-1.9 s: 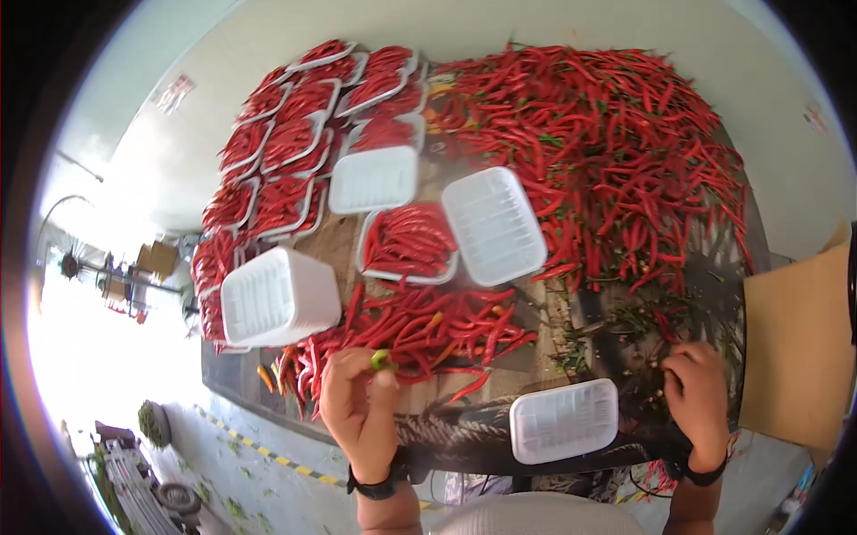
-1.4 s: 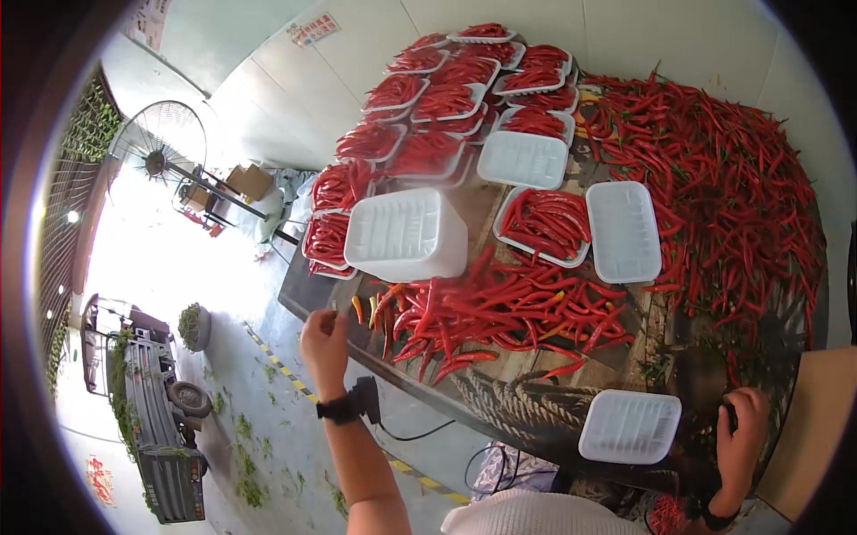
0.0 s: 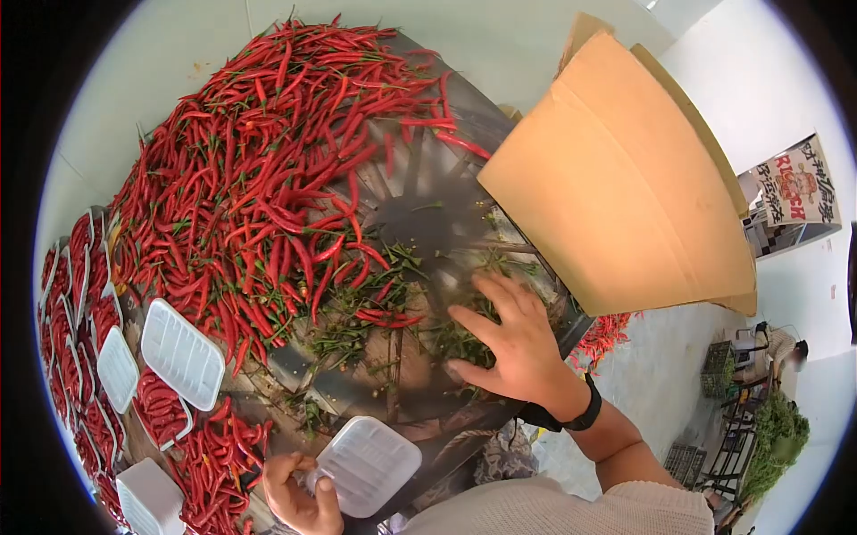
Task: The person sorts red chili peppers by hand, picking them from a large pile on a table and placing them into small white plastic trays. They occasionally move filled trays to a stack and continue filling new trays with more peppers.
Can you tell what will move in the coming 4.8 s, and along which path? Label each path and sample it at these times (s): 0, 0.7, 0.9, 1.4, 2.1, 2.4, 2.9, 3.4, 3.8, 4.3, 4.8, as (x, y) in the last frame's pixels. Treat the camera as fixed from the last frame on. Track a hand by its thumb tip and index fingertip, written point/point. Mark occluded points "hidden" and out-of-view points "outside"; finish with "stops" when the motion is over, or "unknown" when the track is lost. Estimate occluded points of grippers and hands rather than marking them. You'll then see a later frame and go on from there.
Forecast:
handful of green chili stems: (479, 337) (575, 356) (598, 361) (553, 391) hidden hidden hidden hidden hidden hidden hidden
long red chili pepper: hidden hidden hidden hidden hidden hidden hidden (406, 373) (411, 361) (409, 328) (368, 293)
left hand: (321, 478)/(285, 452) (317, 477)/(289, 453) (313, 476)/(287, 453) (310, 476)/(289, 459) (328, 485)/(300, 471) (326, 483)/(303, 471) (323, 479)/(301, 469) (325, 479)/(303, 468) (366, 493)/(318, 468) (385, 499)/(356, 459) (394, 472)/(353, 425)
right hand: (462, 361)/(460, 311) (563, 366)/(565, 345) (591, 365)/(598, 345) (578, 370)/(580, 363) (359, 353)/(346, 333) (425, 319)/(419, 303) (388, 303)/(384, 266) (414, 307)/(411, 286) (425, 371)/(422, 346) (429, 329)/(426, 295) (363, 316)/(361, 287)

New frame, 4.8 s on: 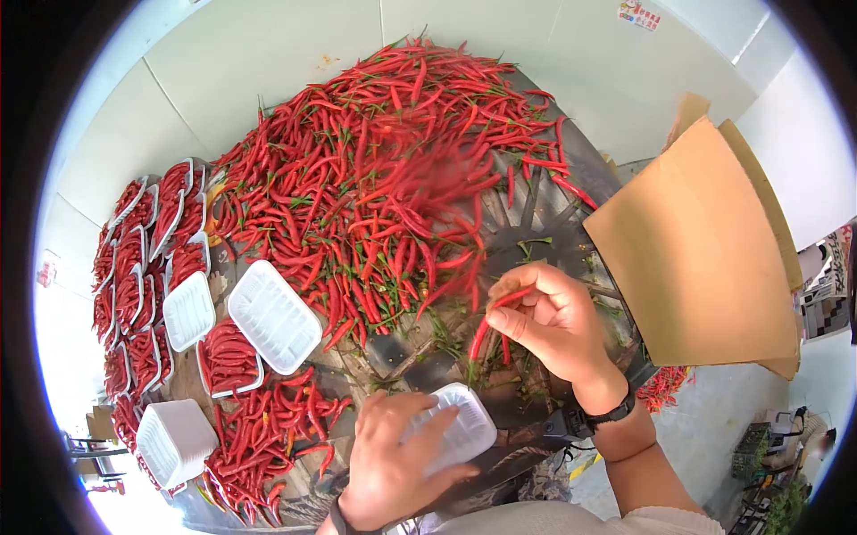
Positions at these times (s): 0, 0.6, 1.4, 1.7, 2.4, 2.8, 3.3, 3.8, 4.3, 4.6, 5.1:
long red chili pepper: (503, 301) (417, 376) (400, 368) (414, 378) (419, 408) (421, 414) (425, 425) (424, 433) (420, 427) (417, 418) (422, 406)
left hand: (463, 466)/(444, 415) (393, 408)/(377, 400) (374, 401)/(358, 394) (384, 404)/(370, 397) (420, 420)/(403, 411) (422, 427)/(410, 418) (421, 439)/(414, 429) (419, 441)/(413, 433) (378, 412)/(369, 407) (385, 411)/(378, 403) (422, 433)/(405, 415)
right hand: (491, 320)/(492, 296) (440, 396)/(440, 361) (461, 372)/(451, 357) (460, 352)/(457, 334) (437, 416)/(425, 397) (440, 420)/(424, 406) (441, 431)/(427, 416) (435, 439)/(425, 426) (433, 436)/(426, 423) (431, 442)/(418, 416) (447, 429)/(439, 414)

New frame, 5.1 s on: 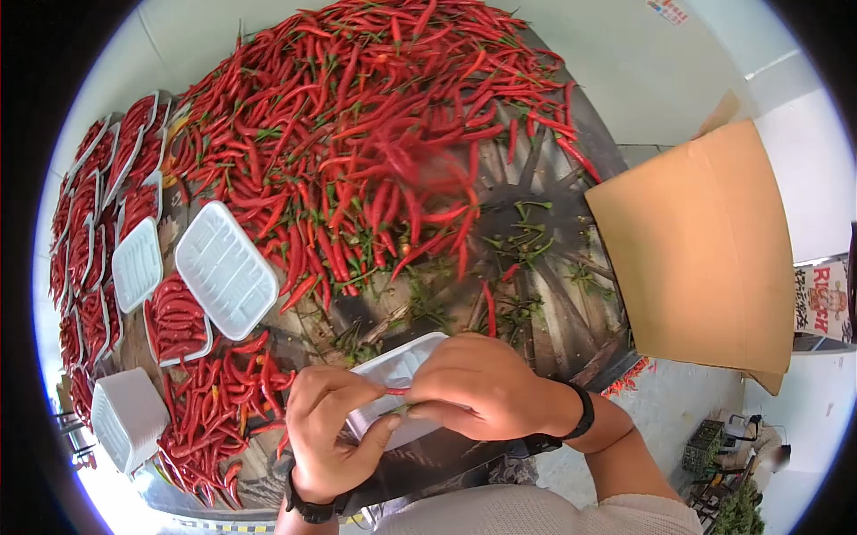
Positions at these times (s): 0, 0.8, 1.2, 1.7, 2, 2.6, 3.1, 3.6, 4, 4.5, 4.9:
long red chili pepper: (399, 391) (415, 382) (394, 379) (394, 379) (394, 379) (394, 379) (394, 379) (394, 379) (394, 379) (408, 367) (337, 369)
slim red chili pepper: (490, 309) (490, 309) (494, 325) (393, 390) (358, 381) hidden hidden hidden hidden hidden hidden
short red chili pepper: (510, 272) (510, 272) hidden hidden hidden (516, 273) (371, 395) (387, 397) (397, 419) (387, 384) hidden
left hand: (395, 419)/(376, 398) (395, 403)/(386, 394) (388, 392)/(376, 371) (375, 406)/(360, 394) (360, 402)/(344, 398) (207, 395)/(196, 400) (375, 413)/(344, 388) (381, 408)/(373, 392) (397, 424)/(389, 413) (382, 394)/(380, 378) (322, 393)/(312, 384)
right hand: (425, 417)/(418, 400) (525, 337)/(511, 325) (498, 332)/(490, 323) (387, 412)/(377, 388) (464, 325)/(458, 309) (519, 290)/(523, 269) (396, 393)/(376, 377) (401, 397)/(384, 380) (430, 401)/(423, 394) (490, 285)/(495, 266) (434, 342)/(407, 311)

